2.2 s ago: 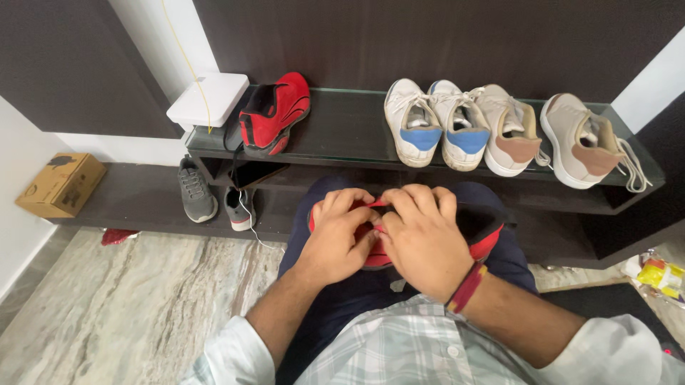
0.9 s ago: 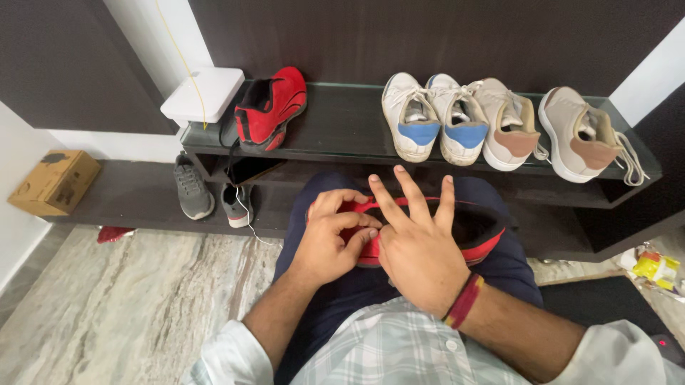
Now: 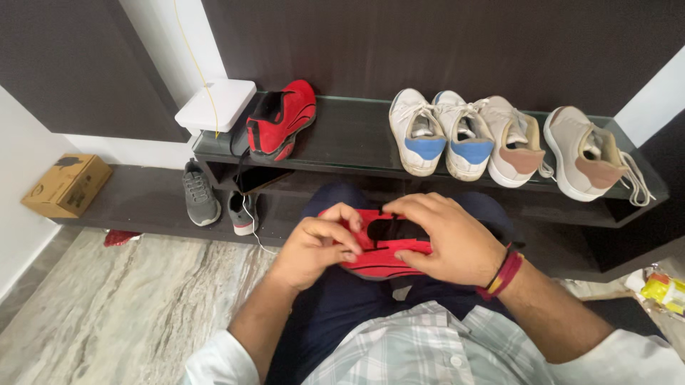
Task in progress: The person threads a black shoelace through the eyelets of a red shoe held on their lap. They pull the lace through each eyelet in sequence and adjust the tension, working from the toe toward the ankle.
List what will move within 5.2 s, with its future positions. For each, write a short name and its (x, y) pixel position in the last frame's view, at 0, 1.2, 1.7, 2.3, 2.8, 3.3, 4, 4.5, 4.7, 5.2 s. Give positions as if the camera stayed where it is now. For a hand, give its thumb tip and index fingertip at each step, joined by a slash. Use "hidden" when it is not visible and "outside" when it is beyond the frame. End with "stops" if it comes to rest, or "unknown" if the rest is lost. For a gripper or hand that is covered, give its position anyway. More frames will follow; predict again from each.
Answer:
red shoe with black trim: (398, 248) (397, 252) (409, 256) (404, 264) (398, 268) (398, 262) (398, 270) (408, 268) stops
black shoelace: (375, 244) (391, 230) (421, 217) (416, 239) (381, 242) (391, 245) (391, 246) (410, 245) (409, 251) (420, 236)
left hand: (355, 263)/(358, 253) (374, 238)/(372, 204) (391, 215)/(376, 220) (356, 210)/(346, 187) (352, 214)/(356, 191) (356, 224)/(346, 174) (370, 249)/(377, 240) (381, 260)/(380, 253) (379, 257)/(377, 253) (378, 261)/(372, 239)
right hand: (401, 257)/(386, 214) (402, 238)/(406, 232) (446, 197)/(450, 199) (448, 181)/(443, 169) (408, 262)/(402, 245) (415, 225)/(417, 226) (401, 265)/(399, 253) (437, 226)/(436, 234) (421, 230)/(431, 229) (413, 247)/(413, 245)

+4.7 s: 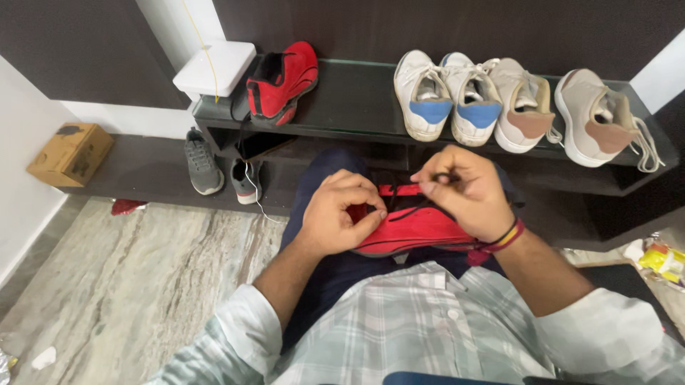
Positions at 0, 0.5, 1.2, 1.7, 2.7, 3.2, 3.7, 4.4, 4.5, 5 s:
black shoelace: (411, 210) (422, 194) (421, 184) (422, 184) (417, 182) (378, 175) (433, 136) (400, 197) (406, 177) (411, 202)
left hand: (381, 216)/(379, 211) (379, 219)/(374, 197) (380, 201)/(384, 172) (386, 183)/(387, 183) (352, 163)/(349, 160) (390, 201)/(374, 145) (425, 195)/(413, 184) (412, 176)/(408, 187) (418, 179)/(411, 187) (403, 214)/(406, 205)
right hand: (424, 188)/(434, 188) (415, 205)/(415, 203) (454, 143)/(452, 138) (444, 146)/(442, 141) (477, 139)/(474, 117) (453, 164)/(436, 96) (441, 139)/(416, 117) (403, 195)/(421, 174) (404, 193)/(419, 172) (425, 205)/(420, 195)

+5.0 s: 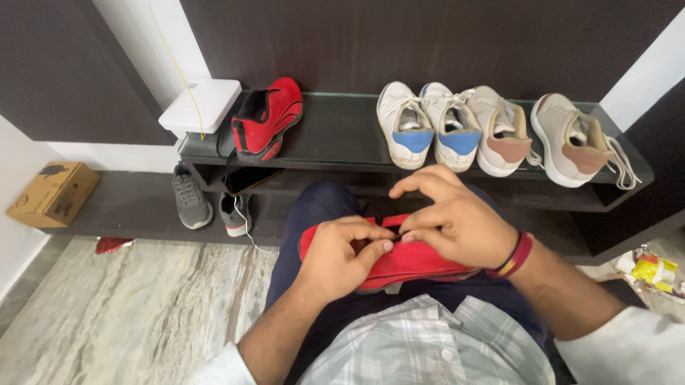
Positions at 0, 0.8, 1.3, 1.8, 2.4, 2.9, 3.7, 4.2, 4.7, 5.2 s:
black shoelace: (394, 234) (382, 241) (380, 245) (379, 243) (376, 241) (372, 242) (376, 242) (374, 243) (381, 243) (377, 232)
left hand: (387, 247)/(390, 236) (387, 267)/(383, 253) (385, 272)/(382, 257) (384, 268)/(381, 256) (382, 260)/(377, 252) (383, 264)/(377, 255) (383, 266)/(378, 256) (383, 262)/(378, 251) (394, 278)/(384, 261) (393, 263)/(384, 262)
right hand: (407, 237)/(401, 228) (405, 248)/(396, 245) (402, 257)/(393, 258) (398, 258)/(395, 257) (394, 253)/(390, 253) (395, 255)/(392, 255) (395, 247)/(391, 230) (388, 247)/(387, 226) (401, 247)/(385, 239) (406, 250)/(404, 236)

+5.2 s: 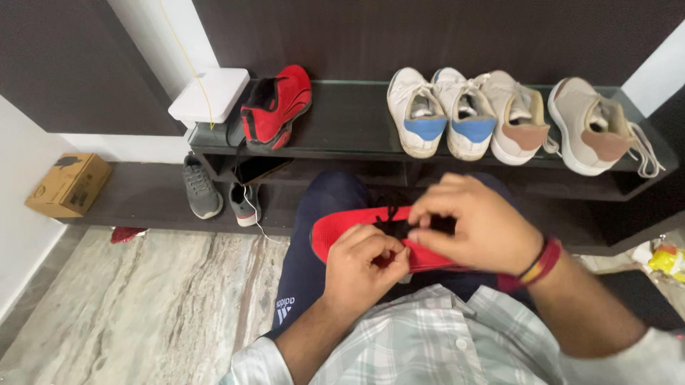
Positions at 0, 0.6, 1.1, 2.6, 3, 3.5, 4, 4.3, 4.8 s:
black shoelace: (390, 222) (399, 228) (394, 227) (406, 243) (399, 232) (420, 248) (441, 237) (457, 248) (445, 234)
left hand: (405, 253)/(396, 252) (402, 255)/(394, 254) (404, 259)/(397, 256) (407, 264)/(405, 239) (398, 252)/(397, 240) (412, 259)/(405, 224) (413, 247)/(416, 234) (411, 258)/(414, 230) (422, 255)/(421, 242)
right hand: (418, 241)/(417, 226) (413, 248)/(413, 228) (418, 254)/(407, 238) (433, 254)/(430, 245) (422, 259)/(423, 239) (425, 255)/(426, 247) (418, 255)/(421, 233) (436, 252)/(438, 247) (420, 255)/(418, 242)

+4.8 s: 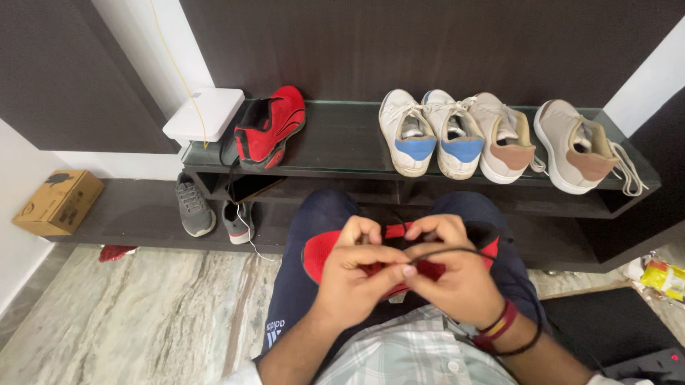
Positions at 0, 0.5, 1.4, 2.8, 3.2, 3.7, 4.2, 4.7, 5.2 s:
red shoe with black trim: (400, 252) (406, 264) (404, 263) (405, 272) (406, 271) (404, 266) (403, 273) (409, 268) (405, 266)
black shoelace: (430, 253) (475, 256) (426, 233) (393, 251) (387, 245) (406, 241) (395, 256) (416, 235) (428, 256)
left hand: (408, 275)/(407, 262) (390, 255)/(392, 220) (379, 230)/(378, 226) (374, 234)/(388, 235) (358, 213)/(369, 211) (384, 251)/(388, 228) (388, 222)/(396, 220) (396, 282)/(401, 273) (368, 259)/(370, 253)
right hand: (408, 274)/(405, 261) (432, 264)/(437, 259) (487, 142)/(493, 151) (397, 222)/(381, 215) (413, 220)/(389, 211) (413, 216)/(407, 190) (414, 211)/(397, 186) (445, 157)/(444, 146) (458, 152)/(443, 160)

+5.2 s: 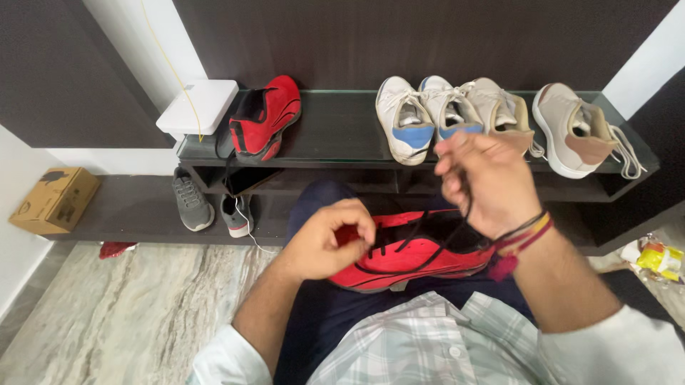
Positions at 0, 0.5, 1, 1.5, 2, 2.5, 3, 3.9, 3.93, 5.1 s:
black shoelace: (428, 244) (392, 251) (406, 241) (408, 238) (401, 238) (401, 236) (397, 235) (397, 240) (398, 240) (397, 233)
left hand: (368, 249)/(370, 242) (400, 237)/(402, 218) (398, 225)/(402, 220) (396, 221)/(400, 218) (394, 222)/(399, 219) (393, 222)/(397, 219) (393, 226)/(398, 220) (395, 228)/(401, 219) (395, 227)/(401, 218) (385, 179)/(391, 176)
right hand: (456, 138)/(441, 147) (409, 219)/(406, 201) (427, 233)/(428, 227) (414, 230)/(417, 210) (411, 231)/(430, 202) (410, 228)/(430, 204) (405, 230)/(419, 210) (404, 230)/(418, 212) (404, 229)/(419, 211) (401, 196)/(401, 198)

